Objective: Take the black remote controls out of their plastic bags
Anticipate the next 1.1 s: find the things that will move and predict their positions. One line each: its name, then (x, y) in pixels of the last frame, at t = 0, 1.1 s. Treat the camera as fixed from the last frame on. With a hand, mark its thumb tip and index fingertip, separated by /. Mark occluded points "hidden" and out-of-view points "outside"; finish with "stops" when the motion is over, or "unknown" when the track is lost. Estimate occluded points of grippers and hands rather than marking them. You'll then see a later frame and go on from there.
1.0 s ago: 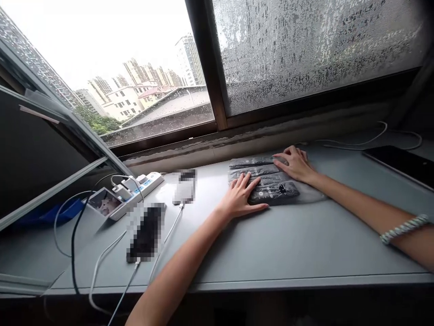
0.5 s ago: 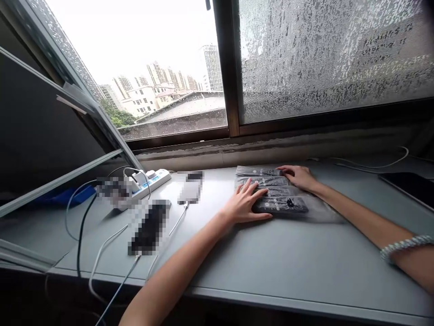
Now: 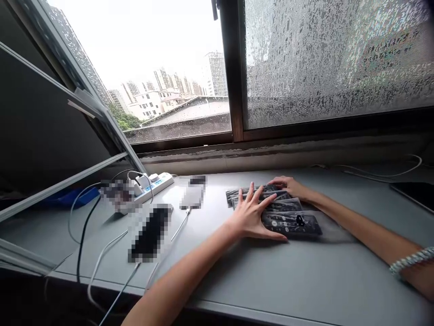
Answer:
black remote control: (290, 224) (258, 194)
black remote control: (274, 206) (249, 187)
black remote control: (261, 197) (241, 182)
clear plastic bag: (300, 225) (267, 193)
clear plastic bag: (279, 206) (254, 185)
clear plastic bag: (267, 197) (246, 180)
black remote in plastic bag: (255, 191) (237, 178)
left hand: (287, 244)/(279, 195) (259, 205)/(246, 175)
right hand: (275, 189)/(267, 188) (293, 186)/(291, 194)

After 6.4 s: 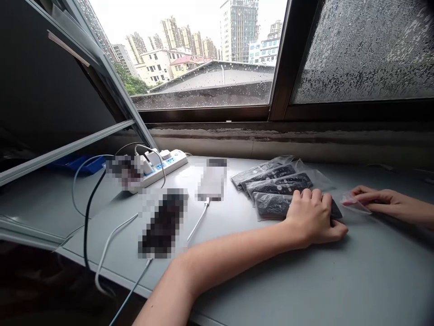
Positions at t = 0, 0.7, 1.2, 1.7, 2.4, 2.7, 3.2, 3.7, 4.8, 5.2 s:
black remote control: (297, 206) (299, 205) (316, 209) (318, 212) (297, 208) (305, 199) (390, 182) (388, 178) (397, 193) (397, 193)
black remote control: (279, 186) (279, 186) (279, 186) (279, 186) (279, 186) (279, 186) (279, 186) (279, 186) (300, 200) (294, 194)
clear plastic bag: (305, 206) (306, 205) (321, 206) (322, 207) (306, 207) (306, 199) (310, 199) (319, 226) (333, 238) (333, 238)
clear plastic bag: (286, 185) (286, 185) (286, 185) (286, 185) (286, 185) (286, 185) (286, 185) (286, 185) (309, 199) (296, 189)
left hand: (341, 222)/(325, 207) (333, 219)/(333, 200) (339, 219)/(359, 195) (326, 208)/(344, 184) (319, 211)/(321, 189) (310, 203)/(314, 186) (309, 201)/(300, 173) (342, 224)/(345, 208) (305, 207)/(291, 190) (305, 204)/(294, 185)
right hand: (357, 205)/(346, 207) (351, 202)/(358, 196) (354, 196)/(342, 204) (360, 189)/(339, 197) (343, 205)/(340, 211) (349, 199)/(335, 201) outside/(420, 165) (378, 174)/(398, 163) (344, 188)/(334, 186) (333, 189)/(322, 180)

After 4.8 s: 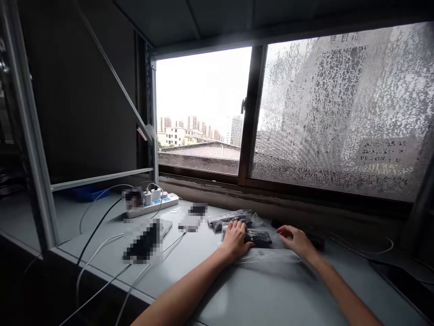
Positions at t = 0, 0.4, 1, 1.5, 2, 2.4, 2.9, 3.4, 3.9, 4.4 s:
left hand: (254, 244)/(246, 231) (252, 240)/(247, 226) (255, 245)/(251, 231) (255, 244)/(250, 231) (257, 245)/(249, 230) (255, 241)/(247, 232) (252, 240)/(248, 227) (251, 241)/(250, 227) (255, 245)/(253, 221) (255, 246)/(249, 224)
right hand: (280, 235)/(276, 234) (273, 234)/(270, 229) (277, 228)/(276, 231) (274, 231)/(275, 226) (279, 231)/(278, 234) (281, 225)/(278, 233) (279, 228)/(274, 233) (270, 236)/(269, 235) (268, 236)/(270, 244) (267, 238)/(270, 244)

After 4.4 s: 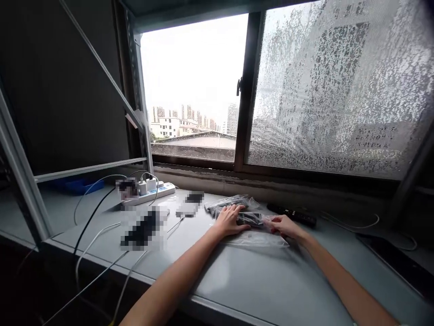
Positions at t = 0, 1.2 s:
black remote control: (244, 218) (248, 206)
clear plastic bag: (248, 219) (251, 206)
left hand: (251, 228)/(245, 208) (235, 209)/(238, 203)
right hand: (262, 220)/(265, 226) (275, 207)/(275, 209)

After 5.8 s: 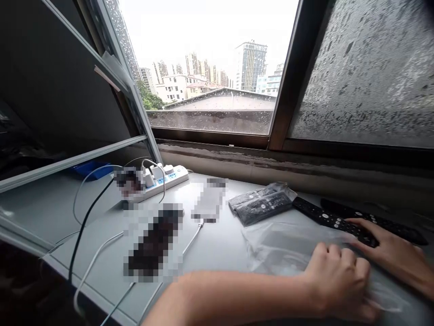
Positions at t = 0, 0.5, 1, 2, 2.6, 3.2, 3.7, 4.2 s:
black remote control: (334, 222) (345, 226) (364, 238) (373, 240) stops
black remote control: (264, 207) (264, 207) (264, 207) (264, 207) (270, 206) (269, 203) (275, 190) (302, 212)
clear plastic bag: (285, 258) (285, 258) (287, 256) (291, 260) (288, 258) (285, 261) (286, 270) (327, 276)
clear plastic bag: (319, 258) (318, 262) (322, 266) (301, 255) (296, 254) (292, 255) (289, 257) (334, 268)
clear plastic bag: (269, 206) (269, 206) (269, 206) (269, 206) (276, 203) (275, 201) (282, 186) (318, 210)
left hand: (381, 310)/(354, 270) outside/(400, 280) (335, 276)/(320, 261) (321, 277)/(299, 255) (268, 217)/(262, 200) (263, 218)/(262, 207) (254, 203)/(257, 182) (278, 216)/(282, 206)
right hand: (344, 233)/(344, 224) (357, 238)/(360, 233) (376, 245)/(389, 244) (330, 286)/(323, 272) (324, 279)/(308, 267) (326, 271)/(310, 271) (328, 269)/(305, 265) (345, 248)/(328, 230)

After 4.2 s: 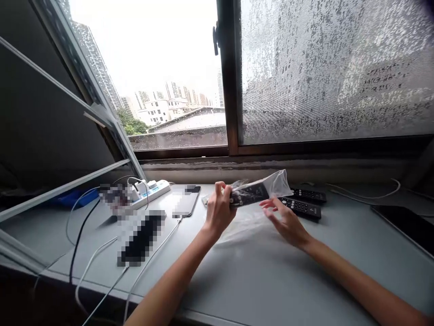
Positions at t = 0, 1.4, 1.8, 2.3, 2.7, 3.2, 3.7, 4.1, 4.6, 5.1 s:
black remote control: (244, 196) (248, 206) (248, 207) (247, 210) (254, 202) (311, 189) (311, 192) (295, 193) (285, 205) (293, 202)
clear plastic bag: (245, 222) (245, 222) (245, 222) (245, 222) (245, 222) (245, 222) (245, 222) (256, 224) (248, 221) (249, 220)
clear plastic bag: (254, 192) (254, 205) (250, 207) (248, 209) (251, 203) (254, 207) (251, 219) (239, 220) (231, 219) (232, 218)
left hand: (229, 201)/(231, 194) (254, 215)/(247, 199) (253, 216)/(247, 202) (252, 216)/(248, 201) (241, 209)/(241, 195) (244, 206)/(239, 205) (254, 230)/(258, 210) (247, 228)/(252, 223) (251, 229)/(250, 221) (256, 230)/(256, 222)
right hand: (266, 211)/(260, 204) (273, 202)/(267, 199) (273, 203)/(274, 210) (270, 204)/(268, 211) (276, 198)/(275, 203) (339, 171)/(329, 172) (333, 172)/(334, 167) (286, 192)/(296, 178) (279, 212)/(275, 195) (292, 208)/(284, 198)

